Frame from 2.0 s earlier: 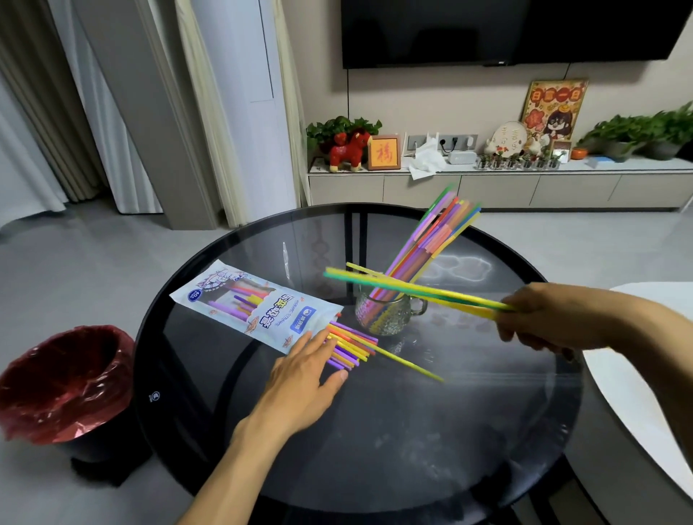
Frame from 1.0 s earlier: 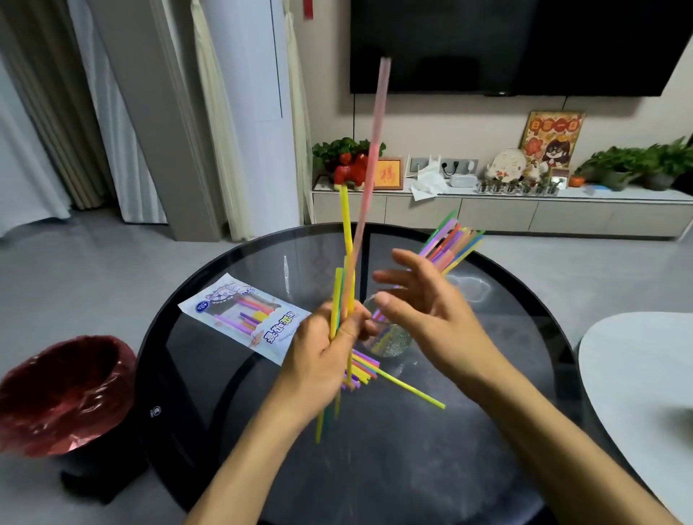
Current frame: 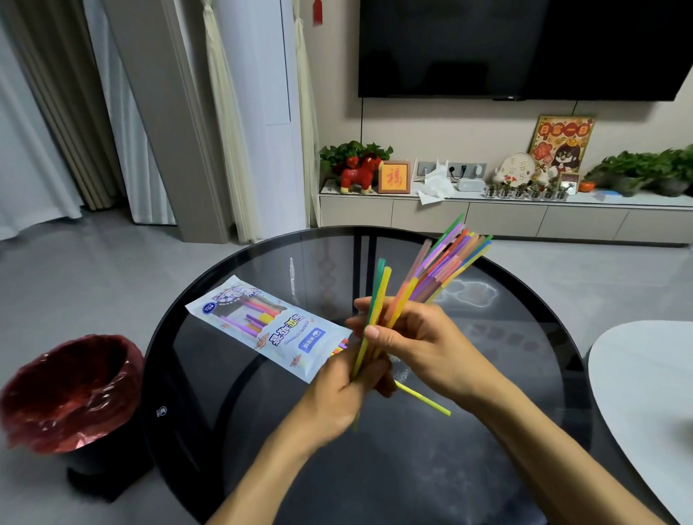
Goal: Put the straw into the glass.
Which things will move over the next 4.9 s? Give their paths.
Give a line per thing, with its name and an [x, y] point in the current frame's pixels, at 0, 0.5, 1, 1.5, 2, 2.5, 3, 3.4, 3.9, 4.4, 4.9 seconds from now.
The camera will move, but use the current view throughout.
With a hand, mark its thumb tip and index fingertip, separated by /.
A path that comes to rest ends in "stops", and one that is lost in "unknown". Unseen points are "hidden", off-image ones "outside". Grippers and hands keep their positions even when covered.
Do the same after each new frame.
plastic straw wrapper: [267, 326] [267, 326] [267, 326] [267, 326] [267, 326] [279, 332] [282, 337] [276, 334] [270, 330] stops
bunch of green, yellow and pink straws: [377, 325] [379, 338] [387, 325] [462, 260] [430, 287] [438, 289] [438, 289] [438, 289] [438, 289] [438, 289] hidden
bunch of yellow, purple and red straws: hidden hidden hidden hidden hidden hidden [357, 376] [375, 369] [426, 339] [376, 371] [357, 326]
left hand: [379, 361]/[383, 375] [391, 371]/[405, 399] [388, 375]/[385, 369] [348, 353]/[349, 341] [339, 362]/[341, 351] [349, 402]/[347, 363] [351, 406]/[350, 367] [348, 400]/[346, 360] [347, 394]/[343, 352] [352, 370]/[369, 339] [360, 383]/[373, 390]
right hand: [369, 325]/[358, 314] [365, 337]/[358, 334] [378, 314]/[372, 310] [448, 254]/[442, 256] [412, 278]/[418, 298] [407, 398]/[415, 396] [361, 381]/[374, 380] [390, 375]/[399, 377] [482, 356]/[489, 378] [396, 366]/[396, 402] [376, 343]/[360, 322]

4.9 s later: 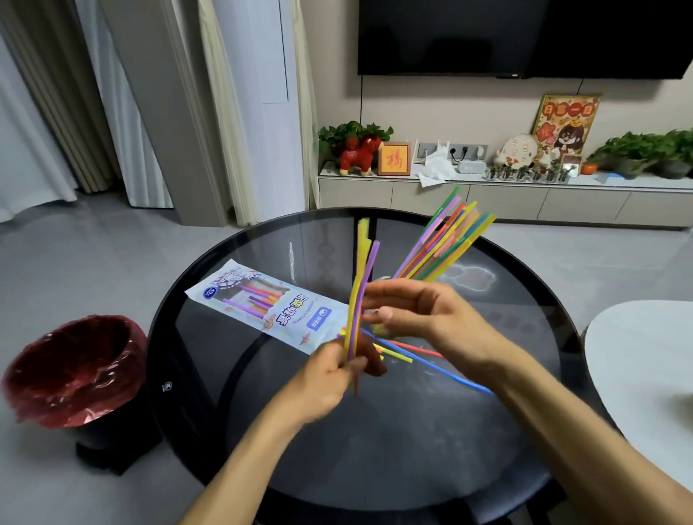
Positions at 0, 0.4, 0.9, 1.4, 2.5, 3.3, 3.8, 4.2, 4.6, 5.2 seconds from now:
plastic straw wrapper: [269, 307] [269, 307] [269, 307] [269, 307] [252, 313] [275, 328] [261, 319] [262, 309] stops
bunch of yellow, purple and red straws: [358, 303] [357, 321] [381, 306] [437, 258] [444, 263] [444, 263] [444, 263] [444, 263] [444, 263] hidden
bunch of blue, red, yellow and purple straws: hidden hidden hidden hidden [408, 334] [351, 336] [392, 332] [434, 296] [376, 340] [381, 288]
left hand: [362, 358]/[375, 365] [371, 382]/[386, 391] [372, 361]/[385, 352] [330, 336]/[336, 324] [338, 363]/[328, 330] [360, 384]/[356, 345] [351, 374]/[344, 336] [352, 340]/[354, 301] [373, 343]/[368, 348] [381, 332]/[390, 354]
right hand: [379, 318]/[362, 298] [358, 325]/[353, 314] [378, 296]/[378, 299] [426, 248]/[422, 253] [460, 356]/[470, 355] [385, 361]/[387, 344] [439, 344]/[441, 350] [478, 341]/[486, 357] [438, 309]/[434, 285] [379, 302]/[367, 299]

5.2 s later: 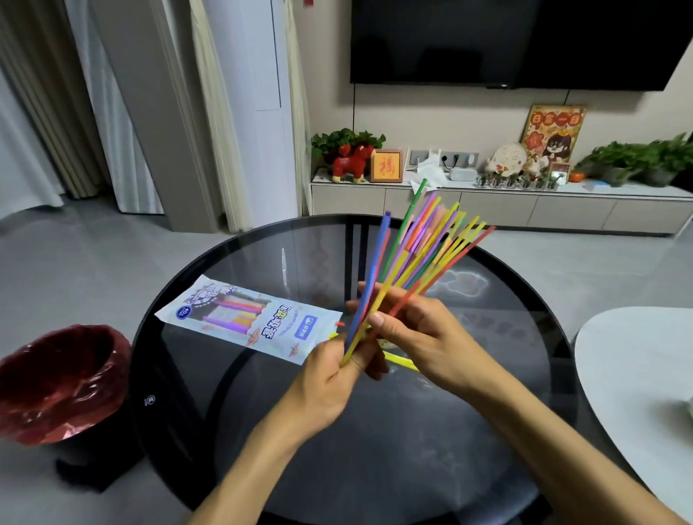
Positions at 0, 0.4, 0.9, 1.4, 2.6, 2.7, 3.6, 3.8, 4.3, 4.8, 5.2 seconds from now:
plastic straw wrapper: [249, 319] [249, 319] [249, 319] [249, 319] [249, 319] [249, 319] [260, 344] [260, 344] [259, 341] [235, 320] [238, 322]
bunch of blue, red, yellow and purple straws: [370, 298] [367, 311] [350, 328] [356, 331] [432, 272] stops
bunch of yellow and red straws: hidden hidden hidden hidden [402, 361] [402, 361] [401, 388] [403, 390] [404, 394] [415, 328] [446, 347]
left hand: [370, 343]/[379, 365] [372, 353]/[384, 365] [377, 365]/[387, 370] [364, 406]/[387, 405] [321, 358]/[327, 325] [329, 359]/[328, 326] [337, 398]/[340, 367] [337, 396]/[340, 366] [331, 390]/[334, 362] [311, 364]/[307, 332] [356, 327]/[362, 302]
right hand: [368, 313]/[355, 309] [366, 309]/[352, 309] [356, 333]/[335, 320] [353, 347]/[337, 338] [414, 259]/[412, 270] [409, 262]/[418, 290] [354, 377]/[365, 364] [361, 364]/[362, 354] [368, 370]/[366, 364] [480, 356]/[487, 359] [444, 354]/[445, 356]

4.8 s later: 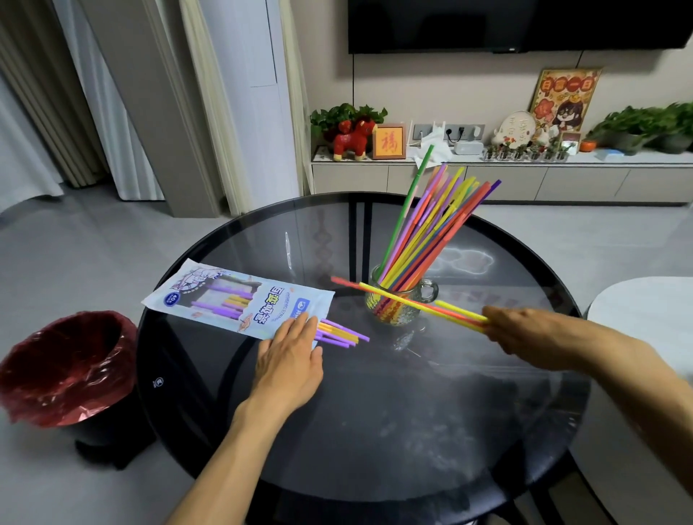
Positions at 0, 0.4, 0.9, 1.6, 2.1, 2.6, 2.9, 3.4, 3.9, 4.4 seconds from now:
plastic straw wrapper: [238, 301] [239, 301] [239, 301] [239, 301] [239, 301] [239, 301] [239, 301] [239, 301] [246, 322] [246, 320]
bunch of yellow and red straws: [422, 304] [454, 321] [375, 305] [376, 265] [391, 282] [378, 297] [494, 207] [435, 243] [439, 248] [439, 248]
bunch of orange and purple straws: hidden hidden hidden [340, 325] [340, 325] [340, 325] [340, 325] [340, 325] [340, 325] [333, 346]
left hand: [318, 343]/[312, 311] [362, 303]/[367, 277] [354, 322]/[361, 329] [382, 335]/[391, 340] [382, 398]/[393, 400] [376, 399]/[398, 398] [349, 334]/[351, 305] [334, 351]/[325, 317] [338, 378]/[344, 356] [340, 376]/[340, 342]
right hand: [491, 330]/[498, 333] [453, 329]/[455, 331] [417, 289]/[407, 260] [378, 301]/[370, 268] [388, 307]/[373, 297] [366, 324]/[356, 317] [481, 203]/[479, 196] [422, 238]/[419, 235] [378, 337]/[396, 347] [346, 343]/[361, 351]

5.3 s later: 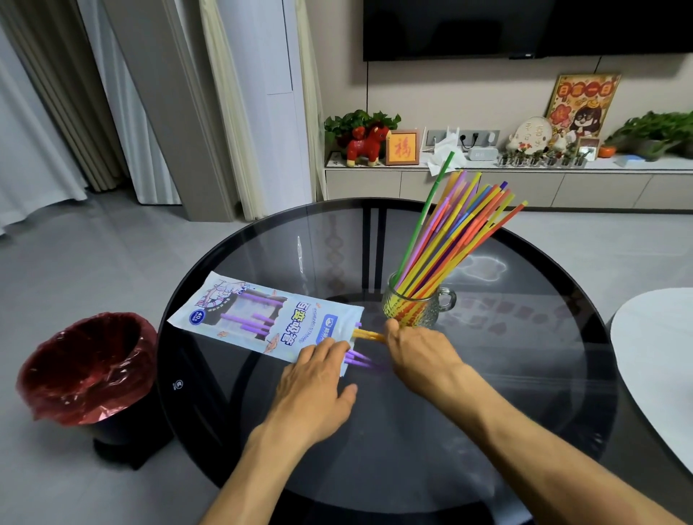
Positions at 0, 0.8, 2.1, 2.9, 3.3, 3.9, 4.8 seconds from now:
plastic straw wrapper: [266, 322] [260, 312] [260, 312] [265, 315] [268, 352] [254, 292] [291, 308]
bunch of orange and purple straws: [374, 336] [435, 306] [487, 228] [442, 248] [443, 241] stops
bunch of purple straws: [357, 359] [357, 359] [357, 359] [357, 359] [357, 359] [405, 364] [465, 305]
left hand: [358, 377]/[351, 336] [357, 342]/[357, 306] [378, 341]/[374, 318] [351, 358]/[338, 324] [341, 432]/[370, 332] [350, 360]/[381, 299] [335, 356]/[330, 312]
right hand: [394, 332]/[393, 329] [484, 328]/[488, 344] [484, 217]/[478, 215] [431, 260]/[453, 290] [417, 431]/[414, 393] [393, 400]/[392, 333] [524, 333]/[526, 347]

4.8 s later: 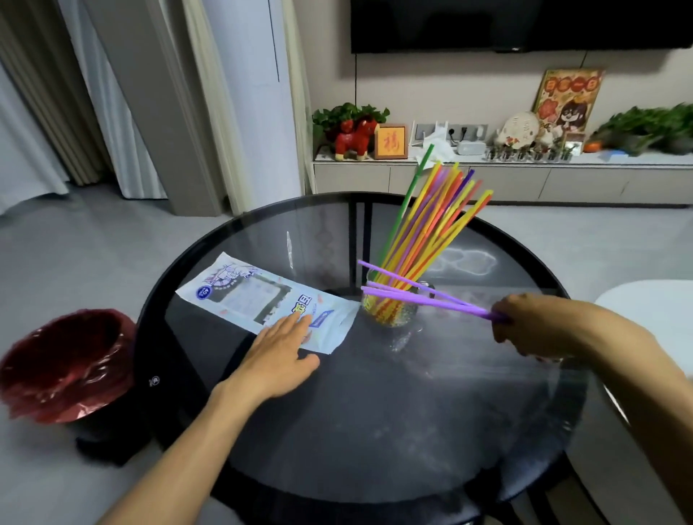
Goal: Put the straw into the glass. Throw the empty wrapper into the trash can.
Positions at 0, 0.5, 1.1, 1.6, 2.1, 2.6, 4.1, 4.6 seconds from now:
plastic straw wrapper: [269, 303] [265, 297] [265, 297] [265, 297] [265, 297] [265, 297] [193, 315] outside
bunch of purple straws: [433, 298] [377, 310] [379, 283] [402, 268] [424, 232] [424, 233] [429, 245] hidden
left hand: [314, 350]/[310, 307] [339, 343]/[344, 288] [369, 345]/[382, 349] [376, 334]/[373, 343] [347, 327]/[352, 312] [418, 306]/[384, 248] [199, 326]/[210, 318] outside
right hand: [496, 325]/[498, 339] [424, 313]/[407, 306] [379, 293]/[370, 279] [397, 259]/[390, 262] [419, 216]/[417, 225] [414, 248]/[431, 257] [276, 394]/[285, 369] [217, 372]/[236, 352]

